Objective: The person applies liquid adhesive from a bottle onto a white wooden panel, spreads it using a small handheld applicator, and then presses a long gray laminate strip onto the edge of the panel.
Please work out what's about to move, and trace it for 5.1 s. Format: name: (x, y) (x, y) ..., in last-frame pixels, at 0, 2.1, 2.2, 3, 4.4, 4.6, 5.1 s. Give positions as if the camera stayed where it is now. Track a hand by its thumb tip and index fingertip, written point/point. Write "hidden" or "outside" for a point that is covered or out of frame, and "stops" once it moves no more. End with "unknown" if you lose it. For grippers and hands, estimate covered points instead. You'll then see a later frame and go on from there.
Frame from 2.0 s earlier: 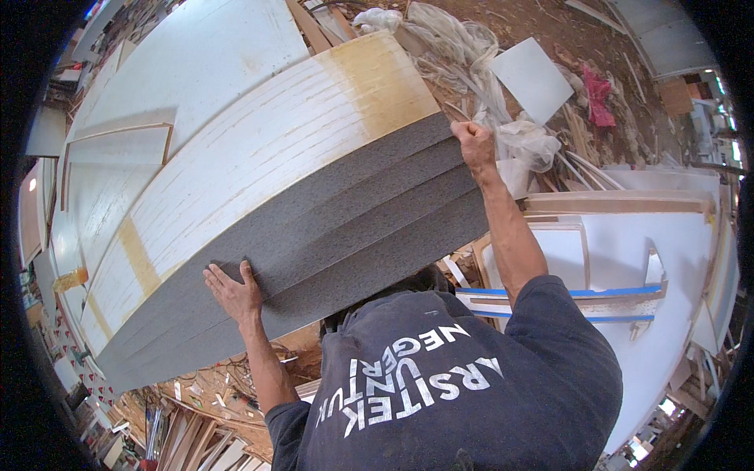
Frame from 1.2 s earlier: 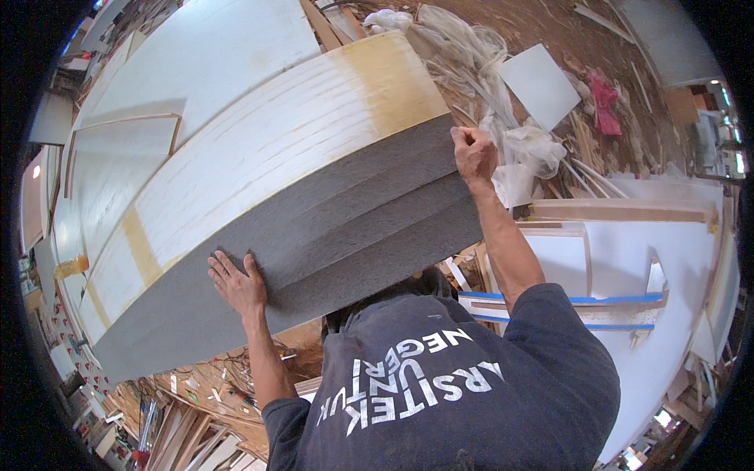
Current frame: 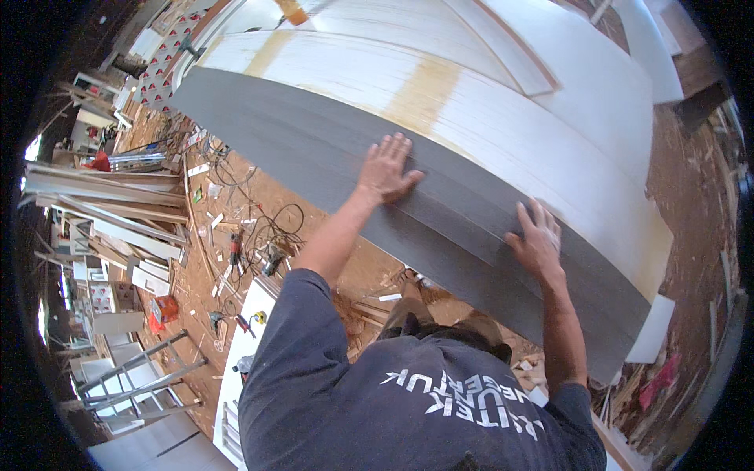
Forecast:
long gray laminate strip: (430, 212) (325, 156) (325, 158) (309, 157) (331, 153) (355, 154) (371, 137)
left hand: (421, 171)/(406, 138) (220, 85)/(221, 74) (217, 85)/(218, 74) (196, 83)/(200, 74) (204, 73)/(206, 78) (206, 72)/(209, 78) (232, 85)/(238, 70)
right hand: (512, 237)/(523, 203) (323, 128)/(334, 111) (325, 129)/(336, 112) (214, 76)/(220, 63) (196, 82)/(203, 73) (206, 89)/(213, 82) (244, 245)/(246, 249)

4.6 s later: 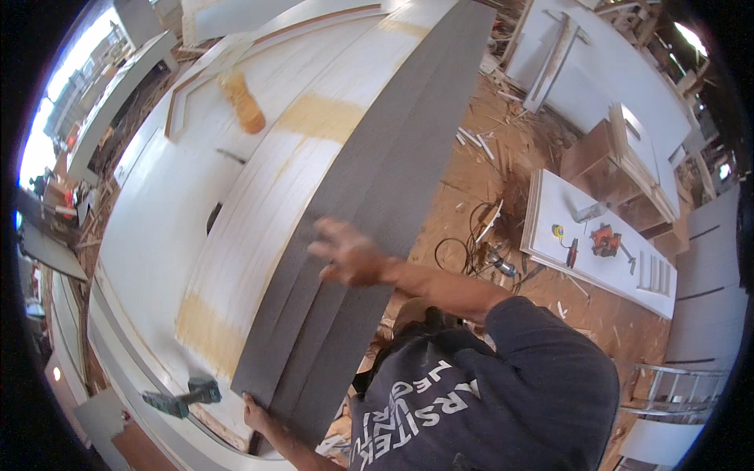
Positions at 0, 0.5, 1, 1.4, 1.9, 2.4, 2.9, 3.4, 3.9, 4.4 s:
long gray laminate strip: (368, 206) (353, 185) (366, 157) (381, 112) stops
left hand: (244, 393)/(255, 395) (326, 227)/(300, 213) (432, 93)/(417, 76) (459, 59)/(449, 50) outside outside outside/(544, 0) outside outside outside
right hand: (328, 274)/(318, 248) (507, 265)/(508, 266) (542, 220)/(545, 224) (525, 231)/(524, 233) (520, 202)/(522, 206) (554, 126)/(556, 132) (543, 71)/(543, 73) (518, 94)/(519, 97) (504, 58)/(505, 60) (497, 50)/(495, 53)

